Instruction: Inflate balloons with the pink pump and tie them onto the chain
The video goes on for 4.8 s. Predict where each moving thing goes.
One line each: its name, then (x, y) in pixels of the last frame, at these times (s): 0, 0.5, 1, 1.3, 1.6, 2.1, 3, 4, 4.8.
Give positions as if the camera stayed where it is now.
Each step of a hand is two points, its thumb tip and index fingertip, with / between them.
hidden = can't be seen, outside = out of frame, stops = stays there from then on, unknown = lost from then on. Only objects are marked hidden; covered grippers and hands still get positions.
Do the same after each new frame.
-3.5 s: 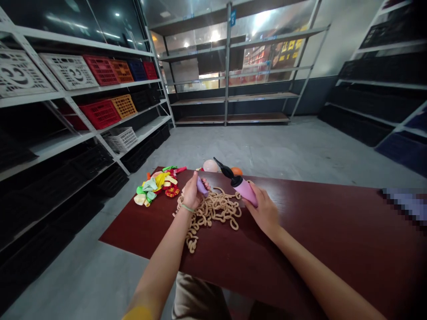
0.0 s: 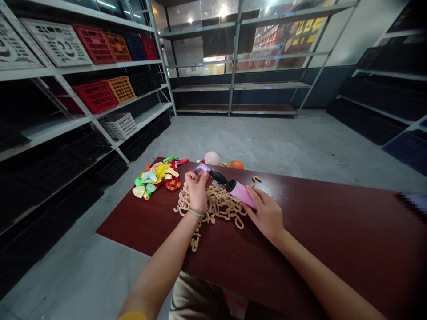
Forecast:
pink hand pump with black nozzle: (237, 189) (234, 193) (231, 192) (234, 194) (248, 191) (258, 184) (245, 188) (237, 191) (238, 190)
light purple balloon: (202, 169) (194, 175) (194, 176) (193, 176) (212, 159) (247, 113) (214, 135) (169, 132) (163, 128)
left hand: (207, 172)/(197, 171) (203, 170)/(209, 172) (198, 173)/(210, 171) (203, 168)/(211, 173) (223, 150)/(228, 160) (257, 131)/(255, 145) (229, 151)/(232, 162) (190, 138)/(193, 149) (193, 133)/(195, 145)
right hand: (246, 202)/(247, 186) (243, 205)/(243, 188) (240, 204)/(241, 188) (240, 204)/(242, 187) (246, 201)/(249, 186) (250, 198)/(257, 186) (248, 202)/(251, 190) (246, 204)/(245, 192) (244, 203)/(245, 192)

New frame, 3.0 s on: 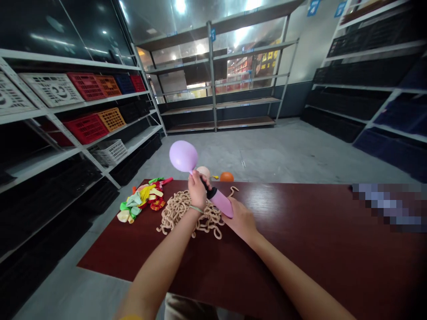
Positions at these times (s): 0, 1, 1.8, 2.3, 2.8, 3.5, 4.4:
light purple balloon: (183, 156) (144, 159) (138, 157) (168, 164) (177, 154) (157, 149) (164, 159)
left hand: (197, 168)/(202, 177) (164, 162)/(168, 170) (166, 157)/(169, 166) (188, 166)/(191, 175) (194, 165)/(196, 175) (184, 157)/(187, 165) (194, 166)/(198, 173)

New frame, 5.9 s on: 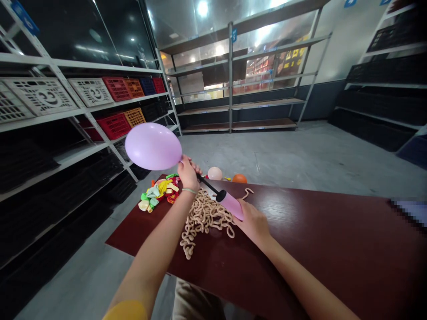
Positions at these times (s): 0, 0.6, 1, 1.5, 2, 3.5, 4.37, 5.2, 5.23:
light purple balloon: (153, 147) (181, 154) (141, 156) (166, 160) (179, 155) (153, 156) hidden (199, 160) (199, 162)
left hand: (186, 153)/(190, 161) (208, 166)/(210, 175) (175, 150)/(180, 158) (198, 162)/(200, 170) (208, 164)/(210, 172) (179, 171)/(186, 175) unknown
right hand: (237, 213)/(237, 201) (239, 212)/(240, 200) (238, 212)/(237, 201) (239, 213)/(238, 202) (241, 210)/(243, 199) (239, 213)/(238, 201) (240, 213)/(240, 198) (222, 198)/(207, 188) (218, 196)/(202, 188)

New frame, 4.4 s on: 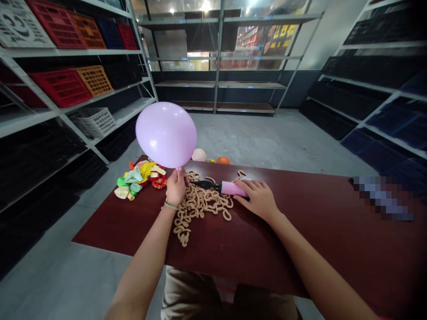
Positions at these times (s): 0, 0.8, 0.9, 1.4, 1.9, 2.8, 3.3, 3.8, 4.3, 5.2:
pink hand pump with black nozzle: (229, 188) (218, 193) stops
light purple balloon: hidden (194, 138) (195, 140) (204, 144) (216, 144) (212, 137) (192, 139) (189, 144) (205, 152) (193, 146)
tan elastic loop: hidden hidden hidden hidden hidden hidden (183, 237) (204, 186) (182, 143) (185, 162)
right hand: (236, 196)/(236, 181) (222, 182)/(209, 171) (218, 180)/(202, 172) (201, 166)/(186, 166) (200, 162)/(194, 163) (201, 171)/(182, 167) (190, 234)/(183, 235) (206, 178)/(201, 179) (182, 132)/(185, 135) (195, 161)/(193, 165)

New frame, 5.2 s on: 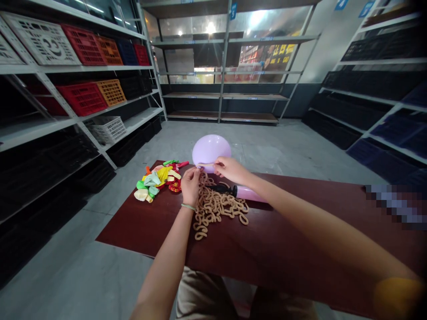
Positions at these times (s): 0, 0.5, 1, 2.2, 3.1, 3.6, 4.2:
light purple balloon: (211, 152) (198, 148) (193, 148) (255, 179) (266, 184) (302, 207) (260, 171)
tan elastic loop: (205, 166) (207, 167) (204, 167) (245, 154) (267, 180) (262, 188) (244, 180)
left hand: (198, 169)/(202, 169) (201, 170)/(204, 171) (199, 170)/(202, 171) (233, 168)/(239, 162) (256, 176)/(249, 190) (270, 196)/(259, 205) (248, 185)/(249, 200)

